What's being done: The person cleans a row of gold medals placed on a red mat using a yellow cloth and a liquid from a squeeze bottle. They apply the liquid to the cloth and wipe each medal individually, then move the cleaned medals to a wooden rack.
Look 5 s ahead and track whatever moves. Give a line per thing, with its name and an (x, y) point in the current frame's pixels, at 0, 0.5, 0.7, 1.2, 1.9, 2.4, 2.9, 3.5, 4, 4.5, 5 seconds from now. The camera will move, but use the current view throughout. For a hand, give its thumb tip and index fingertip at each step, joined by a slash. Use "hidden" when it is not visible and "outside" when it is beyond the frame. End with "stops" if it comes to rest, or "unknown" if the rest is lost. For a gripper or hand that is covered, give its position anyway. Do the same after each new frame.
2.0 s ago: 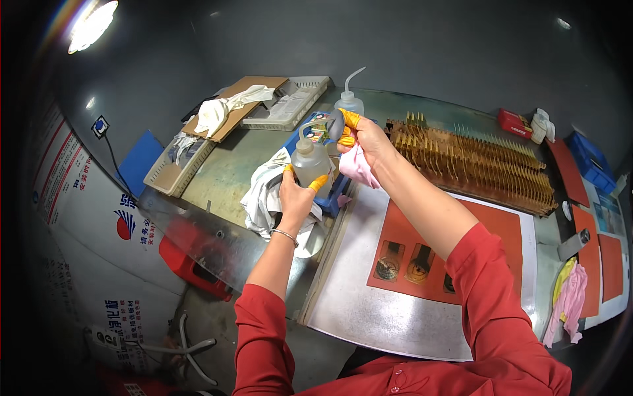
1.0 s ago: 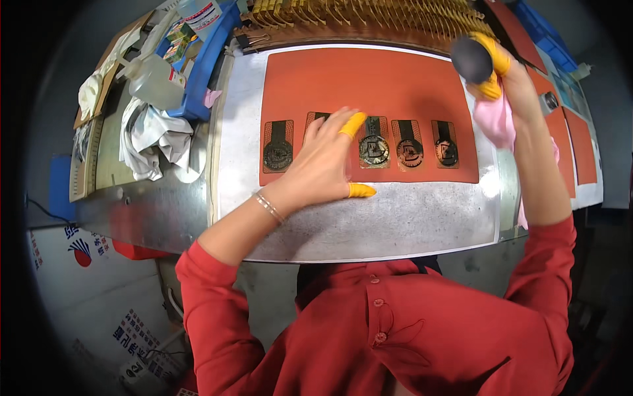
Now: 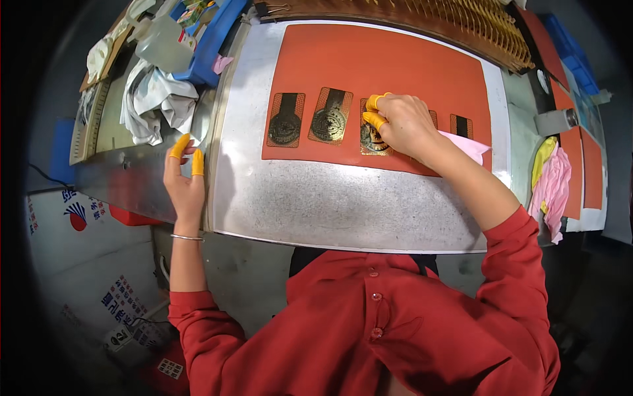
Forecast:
pink cloth with round gray pad: (457, 147) (448, 160) (424, 161) (459, 147) (454, 134) (456, 137) (460, 123) (459, 127) (459, 133) (461, 133) (459, 118)
right hand: (370, 117)/(375, 113) (368, 147)/(369, 142) (369, 121)/(372, 116) (368, 127)/(370, 122) (374, 140)/(372, 138) (377, 145)/(377, 142) (378, 123)/(382, 121) (378, 142)/(379, 137) (386, 147)/(385, 144) (384, 145)/(386, 142) (381, 127)/(385, 123)

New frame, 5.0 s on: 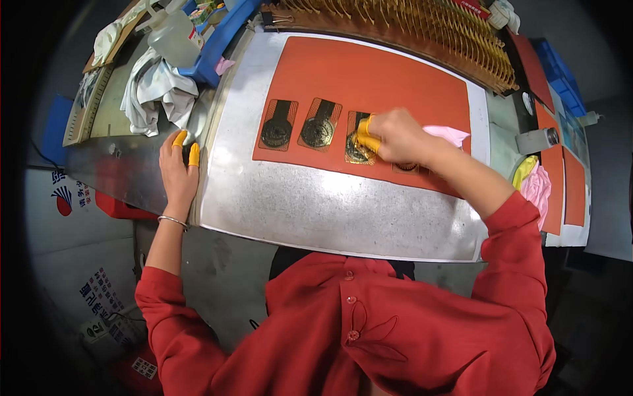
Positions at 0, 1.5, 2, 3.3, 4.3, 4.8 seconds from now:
pink cloth with round gray pad: (443, 135) (453, 138) (445, 139) (424, 138) (461, 139) (440, 141)
right hand: (369, 139)/(372, 135) (368, 115)/(369, 113) (369, 123)/(371, 121) (368, 101)/(367, 99) (376, 142)/(379, 138) (356, 136)/(356, 133)

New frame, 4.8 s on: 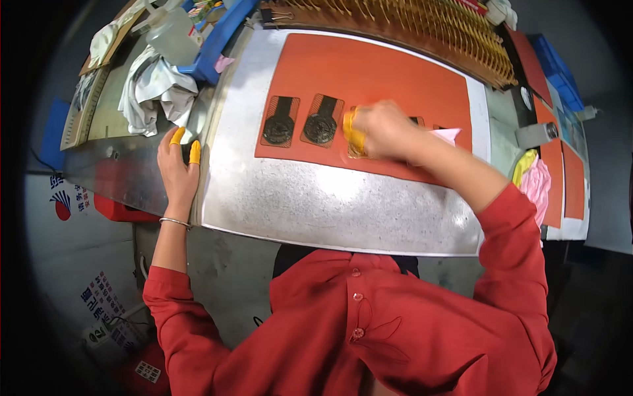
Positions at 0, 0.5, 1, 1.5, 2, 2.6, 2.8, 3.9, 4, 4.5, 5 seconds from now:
pink cloth with round gray pad: (443, 136) (453, 192) (464, 217) (428, 207) (257, 58) (226, 11) (223, 7) (474, 59) (502, 121) (468, 179) (469, 186)
translucent squeeze bottle: (173, 39) (173, 39) (173, 39) (173, 39) (173, 39) (185, 33) (185, 32) (177, 33) stops
gold medal plate: (415, 122) (415, 122) (411, 148) (420, 138) stops
left hand: (193, 146)/(184, 131) (355, 162)/(350, 100) (403, 168)/(418, 115) (400, 188)/(407, 137) (171, 81)/(139, 69) (203, 38)/(178, 36) (204, 39)/(178, 37) (190, 79)/(170, 60) (209, 97)/(201, 75) (234, 96)/(232, 81) (238, 97)/(237, 83)
right hand: (359, 132)/(359, 129) (407, 213)/(407, 214) (489, 182)/(484, 195) (407, 149)/(393, 157) (218, 2)/(217, 15) outside outside outside (480, 61)/(470, 73) (401, 140)/(407, 140) (402, 148)/(407, 150)

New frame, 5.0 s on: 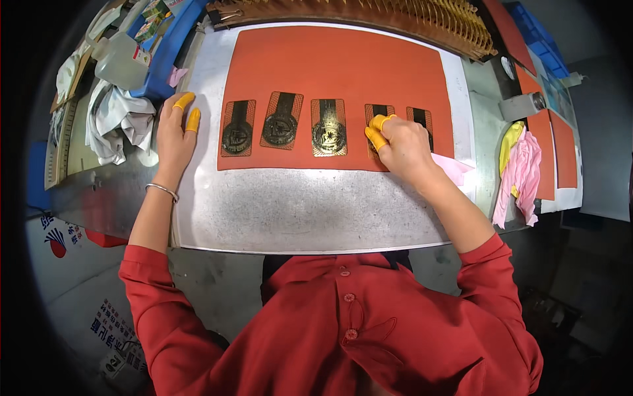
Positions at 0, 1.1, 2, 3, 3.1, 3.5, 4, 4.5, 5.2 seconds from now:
pink cloth with round gray pad: (449, 168) (460, 156) (457, 145) (429, 141) (435, 143) (454, 124) (453, 126) (452, 129) (459, 153)
right hand: (371, 136)/(377, 137) (374, 142)/(378, 138) (387, 149)/(386, 146) (383, 112)/(379, 109) (381, 111)/(378, 108) (384, 138)/(385, 136) (391, 142)/(390, 141) (387, 149)/(388, 148) (397, 149)/(401, 147)

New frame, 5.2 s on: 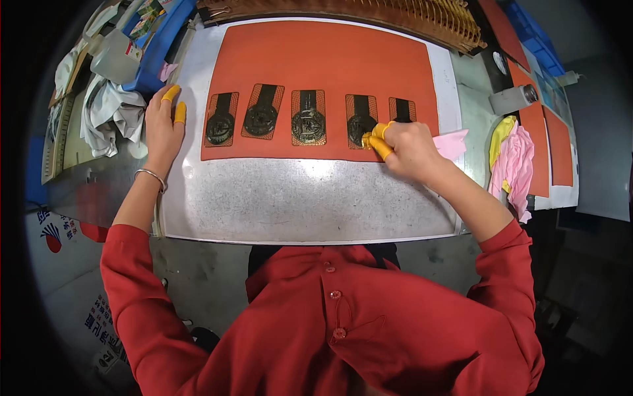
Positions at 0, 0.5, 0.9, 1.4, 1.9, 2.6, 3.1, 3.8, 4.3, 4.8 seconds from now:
pink cloth with round gray pad: (447, 146) (456, 140) (459, 138) (448, 142) (441, 130) (444, 125) (422, 131) (431, 138) (431, 136) (352, 80)
left hand: (178, 104)/(176, 88) (177, 106)/(175, 90) (177, 105)/(175, 88) (178, 105)/(177, 90) (177, 106)/(176, 90) (178, 105)/(176, 90) (180, 103)/(178, 87) (180, 102)/(178, 86) (177, 105)/(176, 88) (135, 117)/(122, 100)
right hand: (383, 141)/(387, 139) (385, 127)/(387, 125) (382, 121)/(381, 119) (384, 131)/(384, 131) (373, 138)/(375, 136) (376, 140)/(377, 138) (362, 98)/(363, 96) (373, 111)/(375, 107) (365, 157)/(368, 154) (318, 18)/(313, 24)

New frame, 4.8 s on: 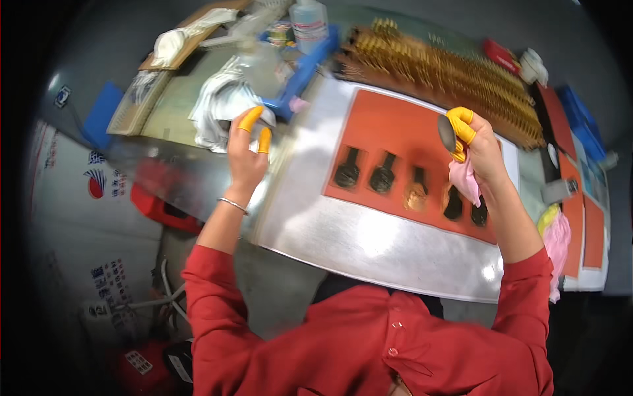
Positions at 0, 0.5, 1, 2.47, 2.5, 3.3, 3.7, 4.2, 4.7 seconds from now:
pink cloth with round gray pad: (461, 170) (331, 68) (304, 59) (489, 206) (487, 204) (509, 249) (486, 250) (493, 252) (497, 247)
left hand: (265, 131)/(259, 110) (278, 82)/(242, 66) (278, 78)/(253, 69) (294, 137)/(296, 123) (293, 136)/(296, 123) (303, 139)/(302, 123) (302, 139)/(301, 123) (297, 137)/(297, 122) (292, 137)/(293, 124)
right hand: (448, 118)/(443, 121) (319, 18)/(314, 24) (295, 10)/(288, 15) (480, 201)/(481, 199) (478, 200)/(479, 198) (469, 208)/(471, 207) (471, 207)/(473, 209) (467, 212)/(471, 211) (472, 227)/(474, 226)

